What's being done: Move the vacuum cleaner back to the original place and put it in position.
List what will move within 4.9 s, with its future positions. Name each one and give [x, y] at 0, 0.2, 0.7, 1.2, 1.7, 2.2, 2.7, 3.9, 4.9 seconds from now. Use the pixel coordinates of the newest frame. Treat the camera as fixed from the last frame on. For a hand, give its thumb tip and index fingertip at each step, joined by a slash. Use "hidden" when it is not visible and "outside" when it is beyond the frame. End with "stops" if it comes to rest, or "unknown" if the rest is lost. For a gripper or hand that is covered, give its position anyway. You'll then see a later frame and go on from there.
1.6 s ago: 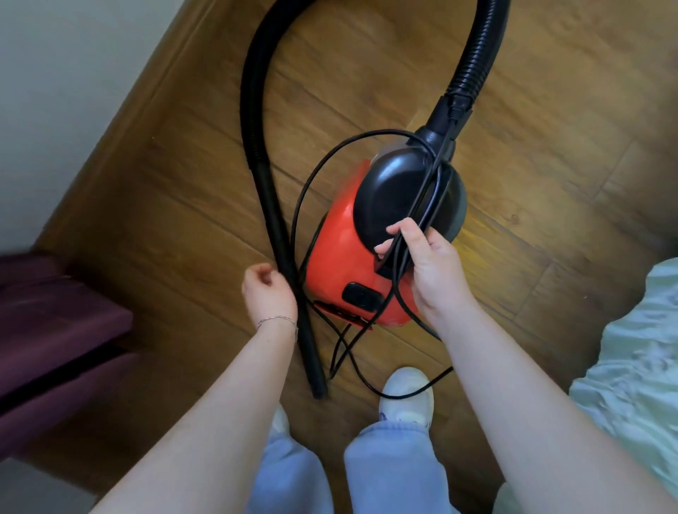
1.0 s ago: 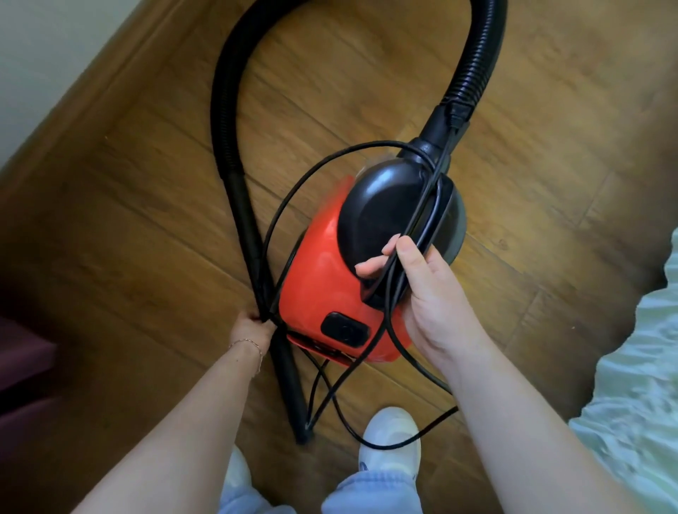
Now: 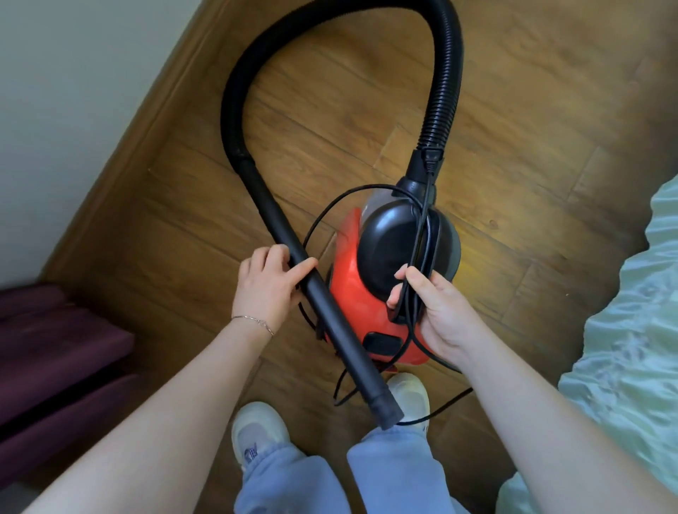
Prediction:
red and black vacuum cleaner: [383, 278] [414, 280] [584, 337] hidden hidden hidden hidden hidden hidden
black vacuum wand with hose: [309, 284] [334, 292] outside hidden hidden hidden hidden hidden hidden
left hand: [290, 296]/[305, 264] [313, 306]/[322, 269] [516, 208]/[480, 199] unknown
right hand: [405, 269]/[396, 278] [448, 275]/[433, 284] [631, 304]/[615, 325] unknown

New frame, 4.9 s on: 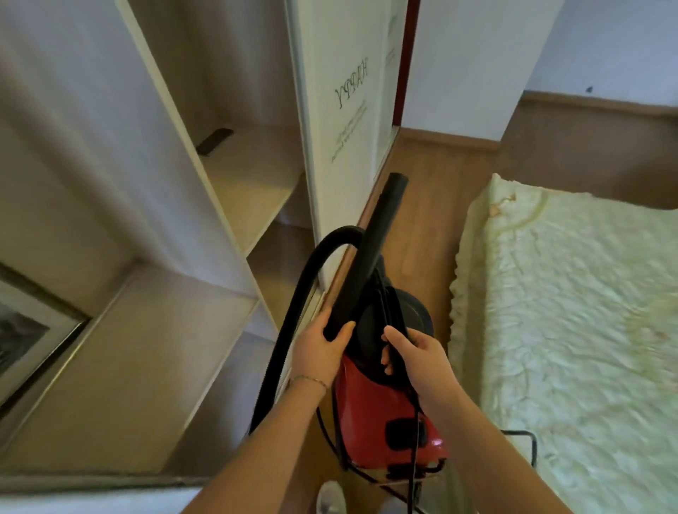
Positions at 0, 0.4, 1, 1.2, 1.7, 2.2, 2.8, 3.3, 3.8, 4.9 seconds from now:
red and black vacuum cleaner: [383, 384] [415, 284] [462, 167] [467, 139] [489, 92] [514, 61] [536, 38] [568, 38] [613, 25] [666, 10]
black vacuum wand with hose: [355, 286] [401, 218] [454, 128] [462, 105] [490, 69] [514, 44] [549, 20] [583, 26] [624, 13] [669, 2]
left hand: [352, 321]/[337, 300] [394, 243]/[391, 233] [448, 144]/[442, 137] [456, 121]/[456, 115] [482, 79]/[477, 79] [506, 54]/[503, 51] [536, 31]/[539, 27] [571, 33]/[573, 32] [615, 19]/[614, 20] [663, 6]/[660, 6]
right hand: [385, 327]/[378, 344] [418, 242]/[411, 255] [465, 138]/[460, 150] [471, 115]/[466, 124] [495, 73]/[490, 79] [520, 47]/[515, 53] [546, 26]/[540, 31] [580, 27]/[574, 32] [624, 14]/[618, 19] [672, 3]/[668, 5]

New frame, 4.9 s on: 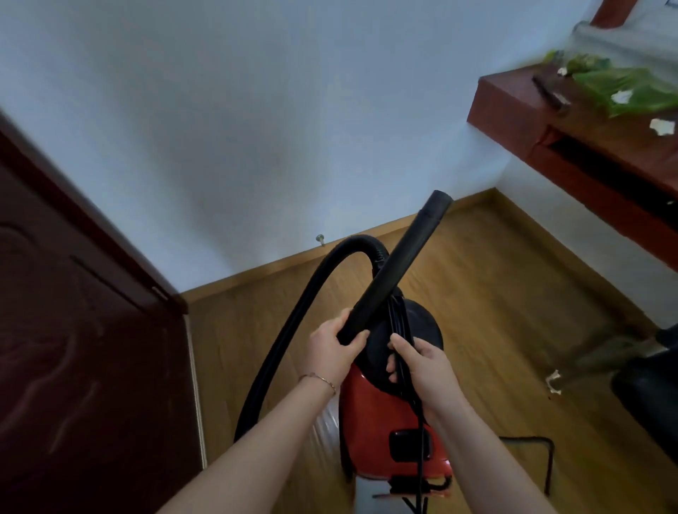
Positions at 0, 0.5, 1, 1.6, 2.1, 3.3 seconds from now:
red and black vacuum cleaner: [392, 394] [386, 253] [352, 186] [345, 206] [337, 242] [330, 256]
black vacuum wand with hose: [375, 295] [377, 203] [351, 159] [351, 185] [331, 227] [325, 245]
left hand: [367, 329]/[356, 304] [375, 218]/[371, 205] [349, 166]/[348, 158] [348, 187]/[350, 179] [331, 228]/[330, 222] [326, 244]/[325, 238]
right hand: [391, 334]/[383, 349] [389, 217]/[384, 226] [355, 165]/[351, 171] [348, 193]/[345, 195] [341, 236]/[339, 236] [332, 250]/[330, 252]

